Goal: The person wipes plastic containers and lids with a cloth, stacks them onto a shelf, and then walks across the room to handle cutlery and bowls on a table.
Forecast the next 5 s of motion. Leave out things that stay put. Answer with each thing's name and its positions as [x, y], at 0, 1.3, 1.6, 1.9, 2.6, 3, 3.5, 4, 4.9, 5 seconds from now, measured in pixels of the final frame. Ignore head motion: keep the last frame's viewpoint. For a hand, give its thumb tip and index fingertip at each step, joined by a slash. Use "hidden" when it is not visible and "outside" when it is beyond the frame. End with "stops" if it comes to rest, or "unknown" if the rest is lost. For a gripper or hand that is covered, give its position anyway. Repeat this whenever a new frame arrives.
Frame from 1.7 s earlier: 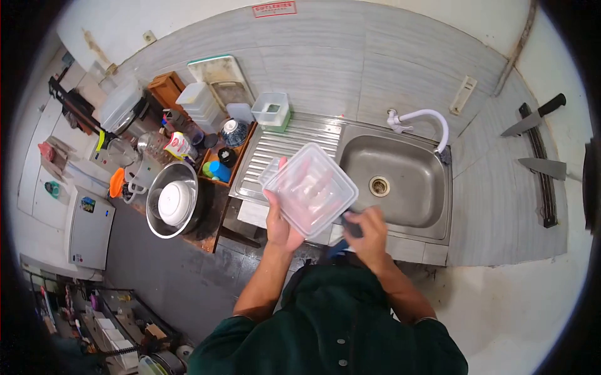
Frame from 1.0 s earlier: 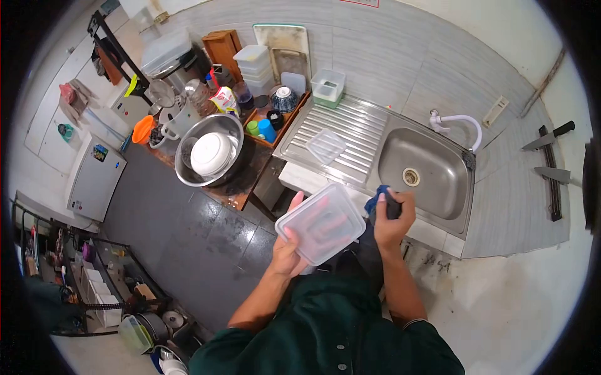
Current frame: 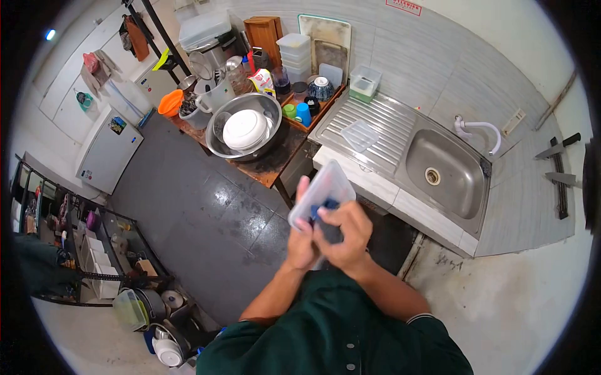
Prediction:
translucent square plastic lid: [322, 195] [330, 178] [306, 163] [365, 173] [414, 163] [412, 154] [396, 141] [391, 143] [411, 174] [409, 173]
dark blue-grey cloth: [327, 219] [348, 180] [344, 215] [392, 175] [423, 151] [418, 150] [426, 151] [400, 174] [426, 166] [424, 166]
left hand: [300, 221]/[304, 179] [323, 203]/[318, 167] [277, 171]/[278, 146] [346, 160]/[343, 158] [413, 157]/[399, 147] [411, 148]/[398, 140] [382, 129]/[374, 124] [383, 137]/[377, 129] [400, 164]/[385, 155] [402, 162]/[385, 147]
right hand: [315, 226]/[322, 212] [330, 191]/[339, 179] [339, 212]/[340, 201] [383, 186]/[381, 163] [416, 149]/[421, 144] [411, 150]/[415, 144] [420, 150]/[424, 146] [398, 178]/[399, 172] [424, 166]/[414, 157] [416, 170]/[412, 161]

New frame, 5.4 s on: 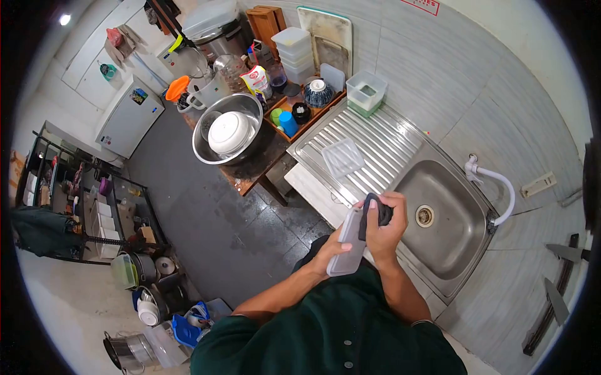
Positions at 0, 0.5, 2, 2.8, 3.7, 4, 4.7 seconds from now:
translucent square plastic lid: [347, 243] [331, 235] [297, 131] [282, 41] [290, 38] stops
dark blue-grey cloth: [375, 214] [356, 224] [389, 226] [343, 174] [340, 166] [341, 170] [345, 188]
left hand: [347, 243]/[359, 211] [324, 241]/[344, 199] [271, 130]/[282, 124] [273, 46]/[274, 44] [281, 41]/[277, 43] [278, 45]/[277, 48] [330, 153]/[331, 150]
right hand: [366, 208]/[375, 204] [346, 224]/[350, 217] [395, 215]/[399, 217] [354, 166]/[358, 169] [350, 158]/[353, 161] [352, 163]/[354, 166] [357, 181]/[359, 186]

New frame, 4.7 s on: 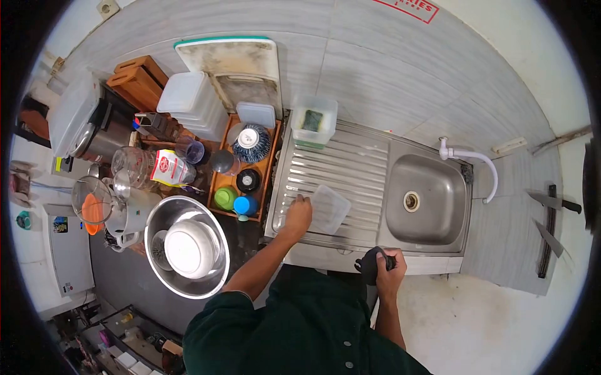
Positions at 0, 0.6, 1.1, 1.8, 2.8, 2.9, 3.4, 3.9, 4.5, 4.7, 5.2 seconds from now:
translucent square plastic lid: [327, 209] [330, 214] [404, 230] hidden [472, 226] [452, 234] [504, 251] [489, 243] [411, 240] [409, 253] [425, 285]
dark blue-grey cloth: [372, 265] [386, 272] [437, 272] [461, 280] [459, 278] [459, 278] [459, 281] [455, 282] [452, 283] [450, 285] [453, 300]
left hand: [309, 210]/[307, 206] [316, 218]/[307, 216] [389, 229]/[388, 217] [430, 227]/[436, 218] [456, 241]/[471, 235] [435, 244]/[447, 236] [487, 264]/[504, 260] [467, 258]/[486, 252] [401, 253]/[399, 238] [400, 268]/[398, 245] [410, 307]/[420, 274]
right hand: [379, 253]/[383, 255] [394, 262]/[397, 262] [443, 263]/[444, 263] [468, 273]/[468, 273] [466, 270]/[467, 271] [466, 270]/[466, 271] [466, 273]/[466, 273] [462, 273]/[463, 273] [459, 275]/[460, 274] [455, 276]/[457, 275] [456, 301]/[462, 290]

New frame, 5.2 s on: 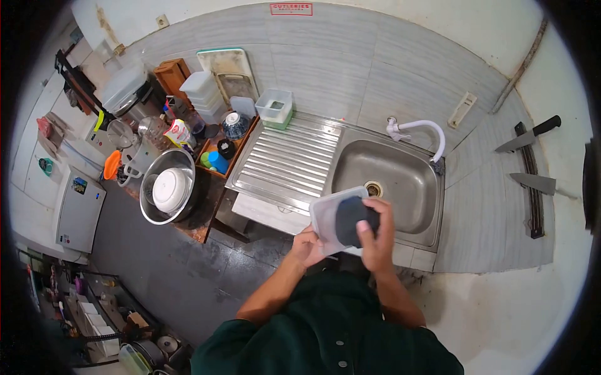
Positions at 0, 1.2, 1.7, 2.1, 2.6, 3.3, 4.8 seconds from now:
translucent square plastic lid: [336, 219] [242, 287] [229, 285] [231, 290] [227, 289] [207, 303] [247, 301]
dark blue-grey cloth: [355, 221] [227, 294] [221, 287] [232, 276] [228, 311] [259, 299] [232, 294]
left hand: [317, 244]/[335, 212] [206, 280]/[234, 263] [198, 289]/[219, 249] [203, 292]/[220, 249] [198, 291]/[219, 252] [177, 301]/[190, 272] [220, 291]/[240, 262]
right hand: [361, 224]/[366, 207] [235, 308]/[223, 304] [228, 294]/[220, 287] [236, 281]/[232, 276] [229, 311]/[226, 306] [257, 307]/[252, 297] [231, 295]/[223, 281]

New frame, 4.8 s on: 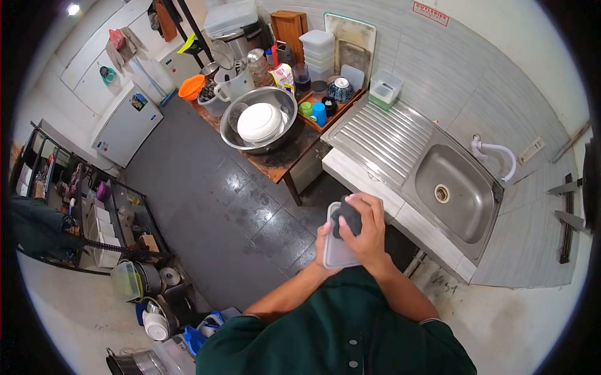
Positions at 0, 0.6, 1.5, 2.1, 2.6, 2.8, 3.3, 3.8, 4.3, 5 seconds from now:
translucent square plastic lid: [340, 239] [334, 228] [322, 216] [331, 225] [340, 235] [336, 213] [322, 216] [339, 249] [315, 210] [325, 209]
dark blue-grey cloth: [347, 219] [331, 233] [327, 254] [364, 242] [367, 220] [332, 234] [340, 240] [356, 218] [357, 220] [371, 223]
left hand: [321, 219]/[343, 200] [310, 218]/[338, 192] [286, 208]/[322, 179] [296, 216]/[319, 200] [325, 245]/[351, 200] [309, 221]/[342, 190] [304, 224]/[330, 183] [342, 242]/[351, 228] [304, 202]/[308, 190] [310, 215]/[293, 181]
right hand: [340, 223]/[347, 202] [328, 230]/[332, 218] [306, 261]/[303, 250] [354, 240]/[355, 225] [354, 217]/[365, 201] [326, 233]/[334, 224] [335, 241]/[342, 237] [348, 224]/[350, 218] [355, 215]/[358, 210] [357, 218]/[356, 214]

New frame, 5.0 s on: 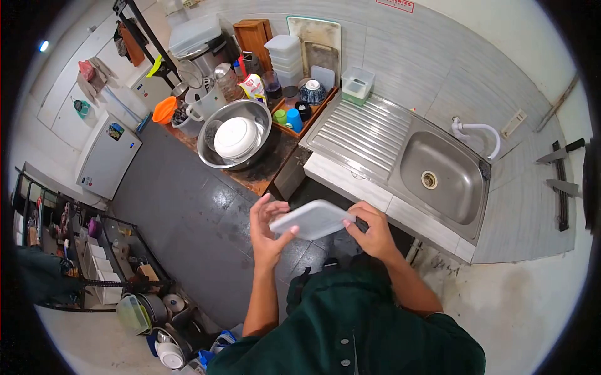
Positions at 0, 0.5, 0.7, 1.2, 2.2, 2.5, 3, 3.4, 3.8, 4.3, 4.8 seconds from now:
translucent square plastic lid: [313, 220] [299, 224] [282, 204] [318, 197] [395, 178] [409, 178] [395, 161] [355, 124] [335, 92] [288, 68] [274, 46]
dark blue-grey cloth: [362, 226] [341, 222] [315, 247] [352, 217] [422, 163] [426, 154] [412, 145] [380, 160] [348, 125] [312, 103] [332, 124]
left hand: [299, 228]/[276, 197] [294, 216]/[300, 213] [262, 204]/[275, 196] [297, 204]/[285, 184] [392, 161]/[395, 156] [407, 164]/[414, 166] [394, 146]/[400, 147] [332, 107]/[355, 111] [300, 99]/[321, 99] [274, 77]/[276, 76] [264, 51]/[265, 50]
right hand: [346, 224]/[345, 220] [330, 225]/[334, 206] [307, 249]/[310, 223] [344, 209]/[344, 203] [419, 162]/[423, 158] [420, 159]/[426, 149] [406, 148]/[411, 139] [377, 142]/[375, 144] [351, 108]/[351, 115] [313, 90]/[313, 96] [335, 112]/[333, 118]

